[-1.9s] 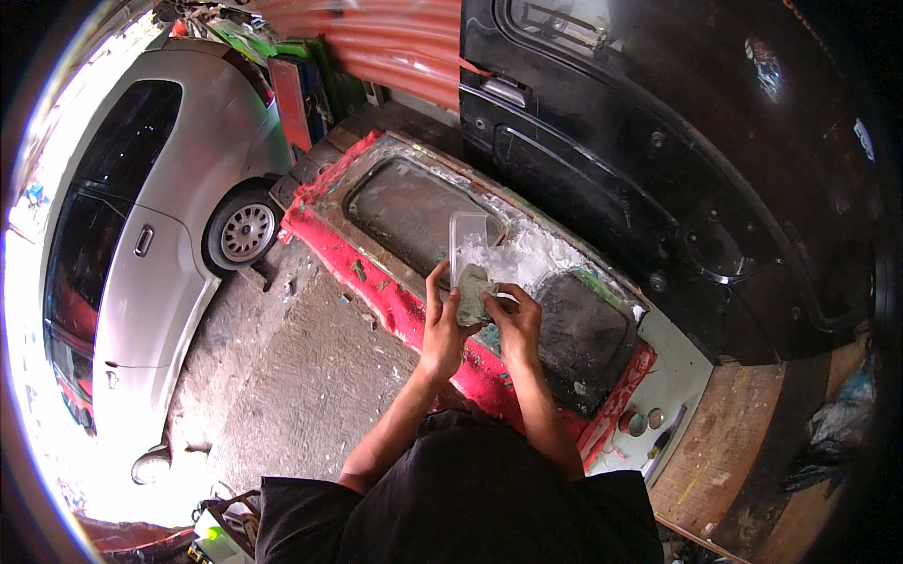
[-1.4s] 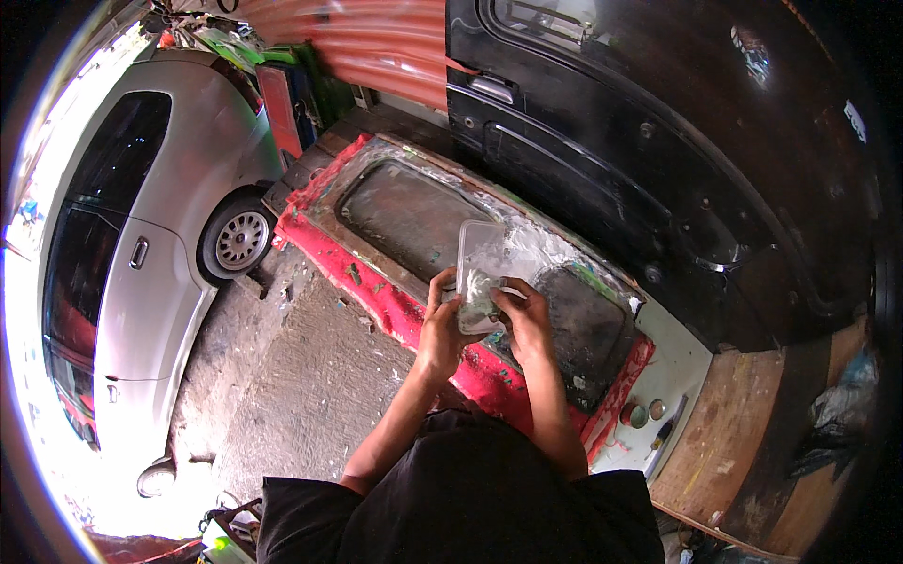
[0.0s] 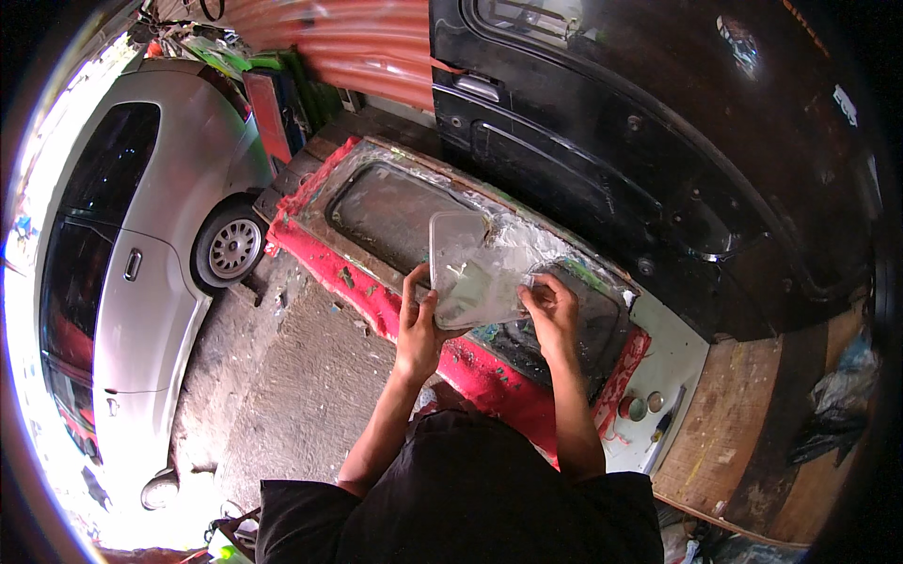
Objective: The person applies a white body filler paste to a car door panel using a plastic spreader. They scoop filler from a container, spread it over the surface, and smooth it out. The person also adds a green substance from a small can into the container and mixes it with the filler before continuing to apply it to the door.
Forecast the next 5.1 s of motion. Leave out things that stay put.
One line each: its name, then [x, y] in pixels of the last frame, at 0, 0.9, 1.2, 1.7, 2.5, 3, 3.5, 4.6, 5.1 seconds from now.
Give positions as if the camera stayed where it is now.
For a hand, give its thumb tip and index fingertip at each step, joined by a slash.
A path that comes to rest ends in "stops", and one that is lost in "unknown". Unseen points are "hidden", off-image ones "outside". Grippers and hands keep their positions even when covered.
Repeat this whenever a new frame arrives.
clear plastic mixing lid: [473, 269] [496, 285] [490, 275] [474, 269] [488, 271] [463, 268] [452, 269] [443, 271] [458, 268]
small plastic spreader: [519, 286] [501, 288] [503, 293] [496, 296] [506, 302] [484, 296] [465, 297] [451, 299] [507, 280]
left hand: [434, 293]/[429, 266] [457, 298]/[458, 273] [450, 292]/[448, 266] [439, 289]/[436, 263] [453, 290]/[449, 264] [440, 290]/[432, 265] [435, 294]/[424, 269] [428, 297]/[420, 273] [427, 298]/[419, 270]
right hand: [521, 288]/[527, 283] [505, 290]/[510, 285] [515, 302]/[516, 293] [508, 306]/[515, 298] [508, 305]/[515, 299] [485, 298]/[489, 293] [466, 303]/[468, 296] [468, 327]/[456, 311] [506, 287]/[511, 277]

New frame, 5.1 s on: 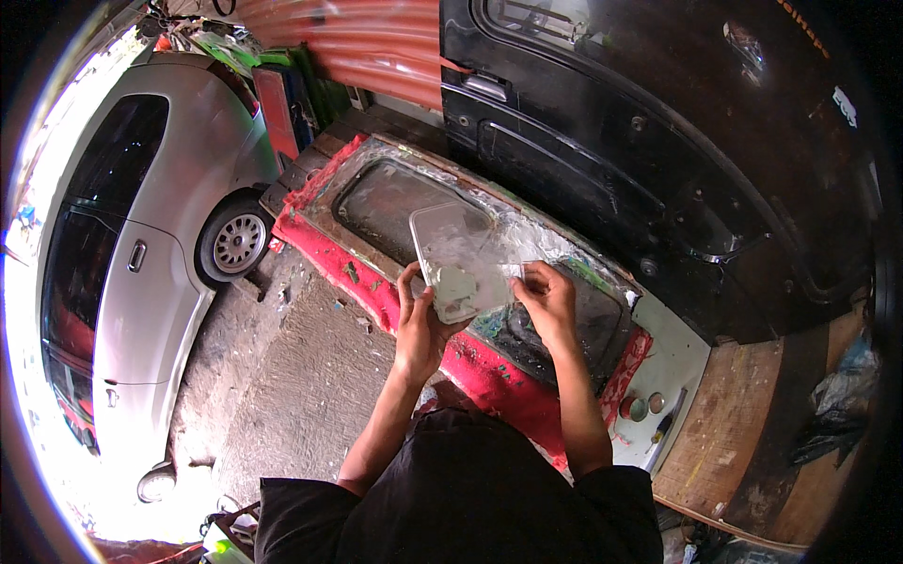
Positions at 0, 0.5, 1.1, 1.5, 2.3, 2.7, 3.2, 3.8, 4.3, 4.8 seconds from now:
clear plastic mixing lid: [463, 261] [466, 261] [471, 265] [470, 267] [456, 263] [459, 261] [471, 265] [476, 272] [472, 280] [463, 273]
small plastic spreader: [511, 275] [495, 276] [477, 276] [476, 283] [471, 290] [495, 293] [476, 294] [476, 305] stops
left hand: [432, 289]/[424, 263] [443, 290]/[434, 262] [452, 292]/[447, 270] [455, 294]/[446, 269] [444, 289]/[433, 265] [438, 288]/[426, 261] [450, 296]/[441, 266] [440, 295]/[441, 272] [440, 291]/[439, 282] [434, 281]/[432, 274]
right hand: [510, 281]/[515, 272] [493, 282]/[497, 273] [478, 277]/[482, 269] [479, 284]/[482, 273] [486, 326]/[476, 306] [515, 298]/[514, 290] [490, 312]/[476, 302] [485, 335]/[476, 320] [506, 318]/[495, 313] [494, 324]/[483, 318]

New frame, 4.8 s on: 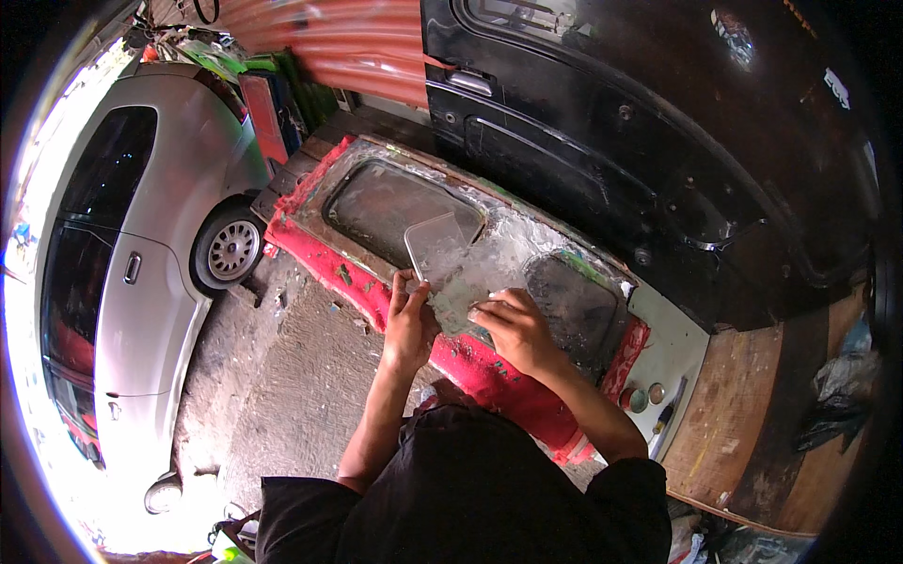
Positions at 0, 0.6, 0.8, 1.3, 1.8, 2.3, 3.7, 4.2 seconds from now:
clear plastic mixing lid: [453, 271] [438, 263] [424, 256] [432, 257] [435, 258] [413, 252] [443, 249] [447, 251]
small plastic spreader: [471, 306] [481, 303] [488, 310] [496, 293] [504, 262] [494, 296] [493, 285] [475, 290]
left hand: [424, 281]/[422, 273] [404, 274]/[412, 265] [384, 271]/[392, 259] [390, 275]/[399, 257] [395, 276]/[402, 263] [378, 270]/[381, 262] [409, 261]/[407, 253] [423, 260]/[418, 255]
right hand: [487, 322]/[475, 316] [492, 322]/[480, 310] [501, 326]/[491, 317] [501, 279]/[504, 285] [508, 275]/[505, 261] [504, 311]/[503, 298] [487, 292]/[492, 281] [476, 296]/[476, 284]

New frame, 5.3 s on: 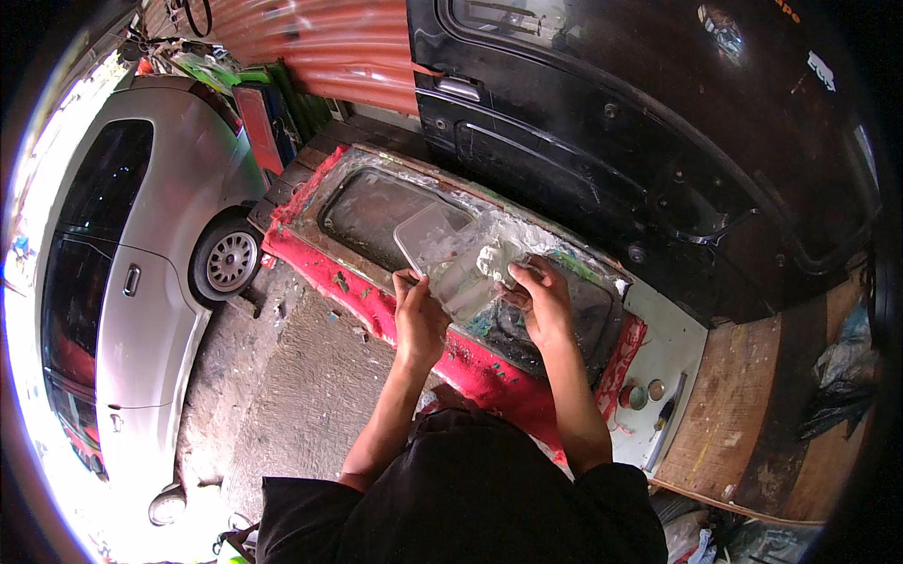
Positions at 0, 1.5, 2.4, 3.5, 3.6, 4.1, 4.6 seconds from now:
small plastic spreader: [497, 264] [517, 265] [490, 288] [476, 300] [476, 300] [477, 295] [480, 286]
left hand: [426, 277]/[421, 271] [406, 265]/[409, 257] [423, 266]/[424, 258] [443, 275]/[439, 267] [441, 273]/[435, 265] [428, 268]/[422, 263] [437, 277]/[431, 271]
right hand: [513, 267]/[515, 261] [530, 270]/[533, 258] [500, 298]/[502, 285] [486, 305]/[491, 292] [486, 306]/[492, 292] [484, 304]/[489, 298] [490, 295]/[494, 290]

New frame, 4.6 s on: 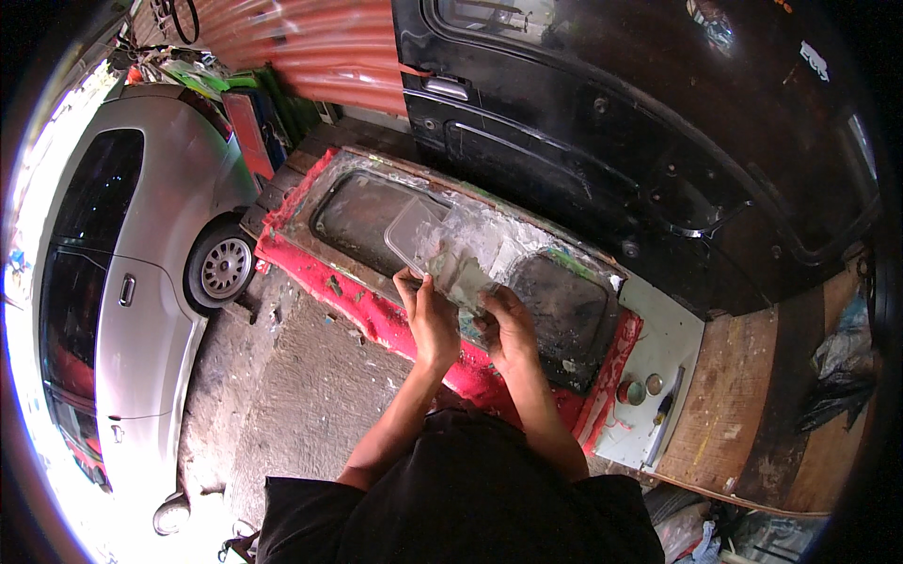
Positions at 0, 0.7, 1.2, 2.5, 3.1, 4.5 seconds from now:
clear plastic mixing lid: [443, 252] [453, 262] [431, 260] [484, 278] [498, 285] [487, 296]
small plastic spreader: [473, 286] [483, 278] [493, 305] [526, 319] [523, 321] [495, 329]
left hand: [428, 279]/[422, 274] [415, 274]/[424, 260] [394, 274]/[400, 264] [449, 300]/[446, 291] [470, 305]/[466, 297] [467, 303]/[463, 292]
right hand: [483, 295]/[487, 290] [499, 297]/[502, 287] [514, 314]/[511, 307] [525, 317]/[531, 310] [524, 323]/[528, 314] [500, 334]/[496, 323]

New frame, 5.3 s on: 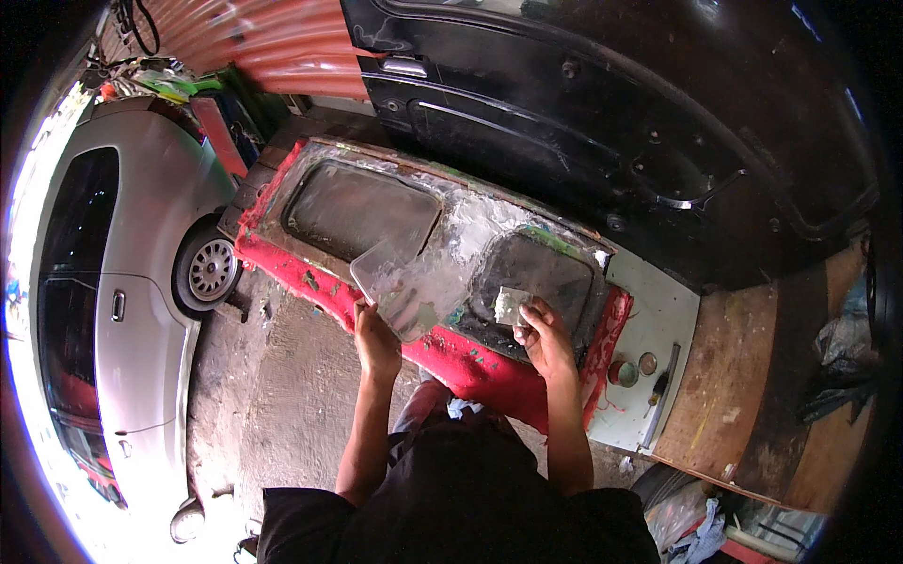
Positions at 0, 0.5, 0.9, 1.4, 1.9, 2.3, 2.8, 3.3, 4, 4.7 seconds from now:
clear plastic mixing lid: [409, 283] [420, 267] [435, 253] [448, 213] [436, 211] [422, 206] [415, 214] [414, 235] [400, 248] [399, 253]
small plastic spreader: [511, 306] [507, 266] [508, 237] [475, 232] [463, 252] [454, 258] [489, 247] [520, 228] [490, 235] [482, 241]
left hand: [373, 305]/[380, 286] [387, 282]/[390, 274] [405, 266]/[409, 262] [429, 220]/[426, 217] [413, 226]/[414, 219] [396, 221]/[395, 216] [390, 233]/[386, 234] [391, 250]/[394, 240] [380, 264]/[382, 255] [370, 270]/[383, 257]
right hand: [524, 308]/[524, 306] [519, 271]/[516, 272] [516, 242]/[516, 243] [486, 245]/[484, 234] [482, 268]/[474, 259] [473, 262]/[468, 252] [498, 250]/[497, 250] [519, 232]/[522, 224] [485, 249]/[485, 243] [481, 254]/[481, 244]

